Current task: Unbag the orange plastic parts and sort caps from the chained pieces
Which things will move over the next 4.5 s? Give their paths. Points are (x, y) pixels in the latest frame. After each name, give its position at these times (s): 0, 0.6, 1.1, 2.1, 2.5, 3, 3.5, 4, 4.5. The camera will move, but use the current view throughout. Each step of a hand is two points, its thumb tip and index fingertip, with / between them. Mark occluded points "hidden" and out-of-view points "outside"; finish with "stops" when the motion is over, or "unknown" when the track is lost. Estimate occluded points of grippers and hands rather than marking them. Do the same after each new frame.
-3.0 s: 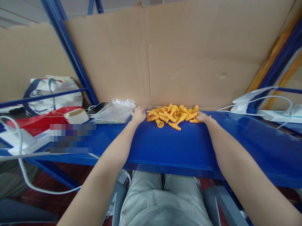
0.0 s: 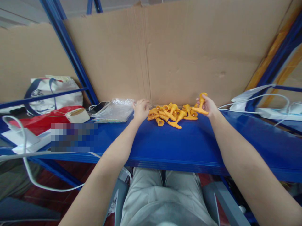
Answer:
orange T-handle corkscrew: hidden (160, 101) (156, 102) (157, 111) (158, 110) (154, 108) stops
orange plastic cap: hidden (177, 96) (168, 100) (168, 109) (167, 108) (191, 95) (207, 110) (204, 108) (202, 107)
left hand: (146, 105)/(151, 103) (159, 105)/(157, 100) (155, 107)/(161, 103) (161, 111)/(161, 112) (162, 112)/(161, 114) (157, 107)/(156, 109) stops

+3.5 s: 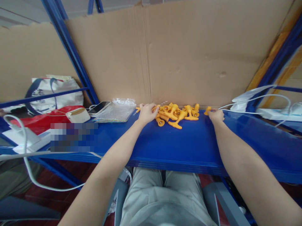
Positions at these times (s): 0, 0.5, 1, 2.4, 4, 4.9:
orange T-handle corkscrew: (155, 108) (155, 108) (155, 107) (141, 109) stops
orange T-handle corkscrew: (191, 117) (191, 117) (191, 117) (191, 117) (191, 118) (164, 96)
orange plastic cap: (188, 109) (188, 109) (188, 109) (188, 109) (189, 110) (176, 100)
left hand: (157, 107)/(157, 109) (158, 107)/(157, 109) (157, 106)/(157, 107) (143, 112)/(145, 109) (143, 114)/(145, 110) (164, 104)/(170, 96)
right hand: (208, 112)/(208, 110) (203, 114)/(201, 112) (200, 113)/(199, 111) (200, 113)/(199, 111) (191, 112)/(191, 113) (175, 102)/(172, 97)

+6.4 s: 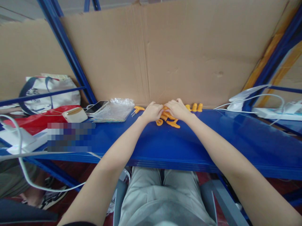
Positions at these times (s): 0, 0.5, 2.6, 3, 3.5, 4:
orange T-handle corkscrew: (160, 109) (160, 109) (134, 100) (137, 103) (139, 105) (139, 107)
orange plastic cap: (166, 108) (166, 108) (207, 108) stops
left hand: (162, 110)/(161, 112) (164, 109)/(162, 112) (138, 102)/(139, 99) (139, 108)/(140, 105) (138, 111)/(141, 108) (140, 114)/(141, 110)
right hand: (165, 109)/(165, 108) (166, 108)/(164, 107) (204, 114)/(202, 110) (203, 113)/(201, 110) unknown

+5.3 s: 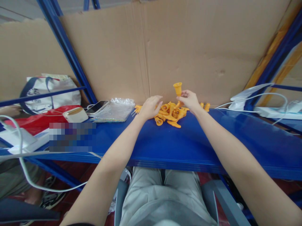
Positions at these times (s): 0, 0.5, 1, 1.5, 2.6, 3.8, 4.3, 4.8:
orange T-handle corkscrew: (179, 103) (162, 107) (159, 102) (157, 105) (161, 108) (146, 101) (142, 99) (138, 98)
orange plastic cap: (178, 89) (174, 99) (169, 100) (168, 107) (168, 106) (207, 103) (212, 108) (214, 108)
left hand: (161, 102)/(163, 98) (165, 107)/(164, 106) (158, 105)/(164, 103) (160, 108)/(162, 108) (164, 108)/(162, 111) (148, 92)/(148, 98) unknown
right hand: (176, 98)/(177, 94) (165, 107)/(165, 103) (165, 102)/(168, 100) (167, 109)/(164, 107) (168, 107)/(166, 106) (203, 103)/(205, 102) (212, 111)/(214, 108) (209, 113)/(210, 111)

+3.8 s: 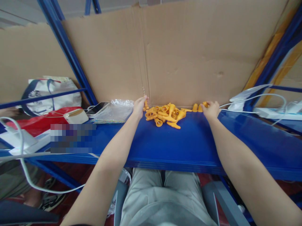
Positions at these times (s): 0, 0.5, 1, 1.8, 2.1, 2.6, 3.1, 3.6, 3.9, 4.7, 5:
orange T-handle corkscrew: (146, 102) (141, 101) (138, 100) (139, 103) (139, 104) (139, 108) stops
orange plastic cap: (206, 104) (212, 109) stops
orange T-handle corkscrew: (186, 110) (186, 110) (186, 110) (186, 110) (186, 110) (186, 110) (186, 110) (186, 110) (185, 110) (184, 106) (184, 92)
orange plastic cap: hidden hidden hidden hidden hidden hidden hidden hidden hidden (189, 111) (189, 100)
right hand: (202, 104)/(204, 103) (211, 112)/(213, 109) (209, 113)/(209, 112) (206, 114)/(208, 109) (206, 114)/(208, 110) (206, 114)/(208, 111) (206, 106)/(207, 106) (181, 111)/(186, 115) (181, 110)/(184, 115) (184, 107)/(183, 109) (185, 100)/(185, 99)

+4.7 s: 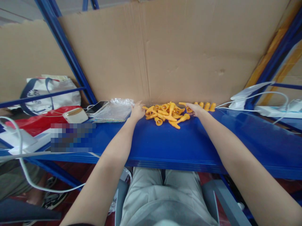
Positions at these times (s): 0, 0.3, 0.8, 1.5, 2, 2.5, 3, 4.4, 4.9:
orange T-handle corkscrew: (184, 104) (184, 91) (160, 91) (154, 101) (155, 102) (155, 103) (156, 104) (142, 103) (139, 102)
orange plastic cap: (189, 109) (189, 98) (170, 100) (165, 105) (165, 102) (165, 104) (165, 104) (219, 105) (201, 111)
left hand: (143, 109)/(146, 106) (148, 103)/(153, 94) (158, 102)/(165, 95) (159, 106)/(162, 106) (160, 105)/(161, 107) (160, 106)/(160, 108) (160, 106)/(160, 108) (142, 103)/(144, 105) (140, 104)/(142, 104)
right hand: (185, 106)/(184, 108) (185, 98)/(185, 97) (167, 103)/(165, 98) (166, 106)/(164, 104) (169, 102)/(164, 103) (165, 106)/(163, 103) (168, 104)/(164, 104) (215, 106)/(216, 105) (197, 111)/(198, 111)

